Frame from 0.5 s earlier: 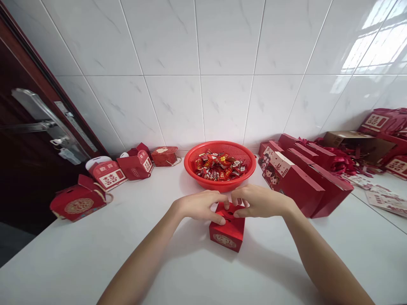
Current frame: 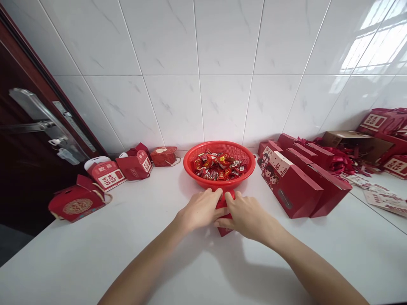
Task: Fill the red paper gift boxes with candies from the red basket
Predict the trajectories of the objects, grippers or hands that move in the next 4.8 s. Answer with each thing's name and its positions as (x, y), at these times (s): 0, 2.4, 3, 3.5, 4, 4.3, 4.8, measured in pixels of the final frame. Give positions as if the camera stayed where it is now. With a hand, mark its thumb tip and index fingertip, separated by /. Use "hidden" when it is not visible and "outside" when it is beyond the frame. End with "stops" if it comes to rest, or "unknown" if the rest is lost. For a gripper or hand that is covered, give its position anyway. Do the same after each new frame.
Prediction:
red gift box with round gold emblem: (225, 212) (346, 169) stops
red gift box with white double-happiness label: (135, 165) (135, 165) (155, 185) (173, 203) (224, 225) (221, 220) (219, 219)
left hand: (229, 208)/(217, 208) (216, 186)/(215, 179) unknown
right hand: (217, 220)/(228, 208) (293, 172)/(288, 175) (245, 207)/(245, 216) (243, 204)/(238, 205) (225, 213)/(231, 216) (240, 216)/(239, 208) (243, 215)/(239, 205)

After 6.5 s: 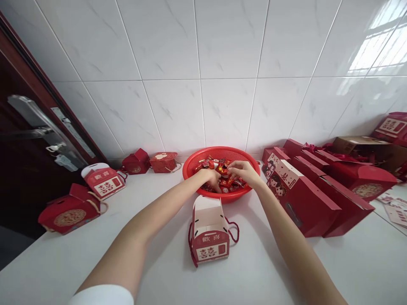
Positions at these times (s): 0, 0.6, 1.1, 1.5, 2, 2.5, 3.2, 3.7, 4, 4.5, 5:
handful of wrapped candies: hidden hidden (233, 174) (231, 166) (235, 161) (243, 165) (241, 165) (235, 170) (241, 163) (244, 163) (244, 161)
left hand: (219, 197)/(220, 184) (225, 191)/(227, 186) (230, 189)/(228, 187) (234, 171)/(234, 170) (231, 162)/(231, 155) (212, 172)/(215, 171) (219, 173)/(220, 175) (223, 170)/(228, 168) (219, 173)/(227, 167) (215, 195)/(222, 190) (212, 186)/(219, 184)
right hand: (226, 170)/(228, 170) (229, 170)/(229, 170) (229, 170)/(229, 169) (231, 162)/(233, 159) (239, 153)/(239, 155) (239, 154)/(243, 157) (237, 157)/(238, 157) (231, 161)/(234, 164) (238, 158)/(244, 160) (240, 155)/(242, 154) (242, 154)/(243, 154)

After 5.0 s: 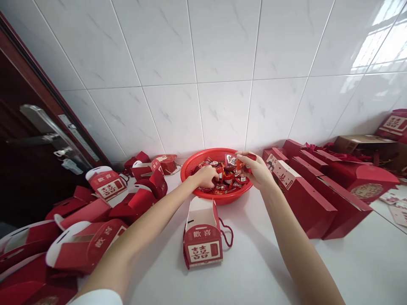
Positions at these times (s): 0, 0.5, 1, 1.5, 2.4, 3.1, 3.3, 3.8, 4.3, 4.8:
handful of wrapped candies: (238, 163) (236, 163) (241, 163) (242, 163) (244, 162) (249, 160) (249, 160) (249, 161) (227, 172) (212, 196)
left hand: (210, 187)/(217, 186) (213, 196)/(221, 201) (224, 177)/(223, 183) (223, 190)/(231, 188) (226, 191)/(231, 192) (227, 179)/(232, 179) (232, 181)/(239, 178) (241, 175)/(242, 178) (206, 180)/(210, 171) (201, 210)/(197, 198)
right hand: (236, 156)/(238, 156) (233, 157)/(236, 157) (237, 156)/(238, 155) (238, 155)/(239, 155) (240, 154)/(242, 154) (246, 152)/(247, 152) (246, 151)/(247, 152) (244, 152)/(246, 152) (225, 163)/(228, 169) (203, 191)/(212, 200)

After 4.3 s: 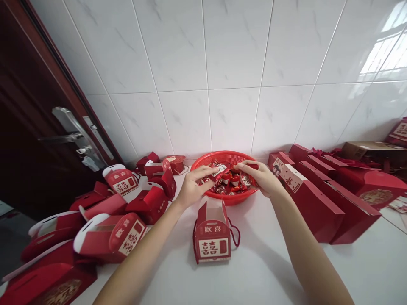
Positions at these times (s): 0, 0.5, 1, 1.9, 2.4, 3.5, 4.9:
red gift box with white double-happiness label: (212, 234) (212, 234) (217, 235) (219, 241) (218, 235) stops
handful of wrapped candies: (237, 172) (222, 195) (223, 215) (220, 225) (220, 216) (215, 232) hidden
left hand: (216, 179)/(221, 171) (211, 208)/(207, 197) (198, 207)/(210, 209) (210, 250)/(221, 209) (212, 239)/(218, 205) (210, 238)/(220, 208) (216, 227)/(217, 216)
right hand: (236, 163)/(238, 170) (216, 188)/(223, 197) (217, 206)/(223, 213) (223, 214)/(227, 220) (214, 192)/(223, 202) (211, 215)/(207, 217) (230, 216)/(232, 204)

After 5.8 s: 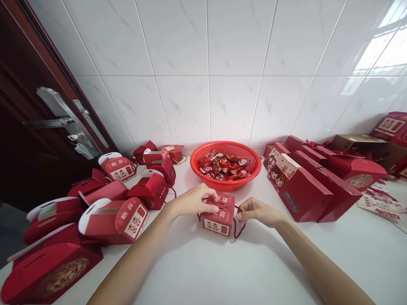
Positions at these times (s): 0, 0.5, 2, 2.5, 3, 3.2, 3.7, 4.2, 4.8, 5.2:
red gift box with white double-happiness label: (218, 215) (219, 214) outside (370, 212) stops
small dark red gift box with cord handle: (150, 191) (150, 191) (150, 191) (150, 191) (150, 191) (150, 191) (152, 191) (225, 217) (245, 226) (240, 227)
left hand: (219, 210)/(215, 205) (224, 203)/(226, 197) (228, 197)/(233, 194) (230, 200)/(235, 199) (230, 203)/(234, 201) (231, 202)/(234, 201) (156, 177)/(147, 184) (219, 216)/(222, 225) (254, 229)/(243, 239) (227, 215)/(224, 229)
right hand: (236, 218)/(244, 223) (234, 192)/(237, 196) outside (377, 188)/(381, 191) (387, 188)/(397, 192) (392, 184)/(396, 185) (272, 191)/(270, 195) (247, 200)/(239, 195) (255, 212)/(256, 214) (262, 210)/(262, 214)

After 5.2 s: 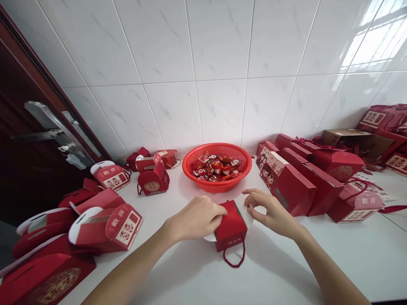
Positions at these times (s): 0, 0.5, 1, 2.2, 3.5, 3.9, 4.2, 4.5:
small dark red gift box with cord handle: (230, 226) (231, 226) (226, 224) (216, 212) stops
left hand: (215, 215)/(212, 229) (227, 234)/(227, 237) (226, 231)/(224, 210) (211, 165)/(216, 165) (221, 182)/(226, 177) (211, 180)/(215, 179) (218, 171)/(216, 173) (218, 155)/(218, 155)
right hand: (250, 208)/(250, 212) (234, 214)/(239, 207) (238, 241)/(234, 197) (234, 160)/(233, 161) (234, 149)/(236, 150) (232, 150)/(234, 150) (232, 149)/(233, 149) (228, 148)/(228, 149)

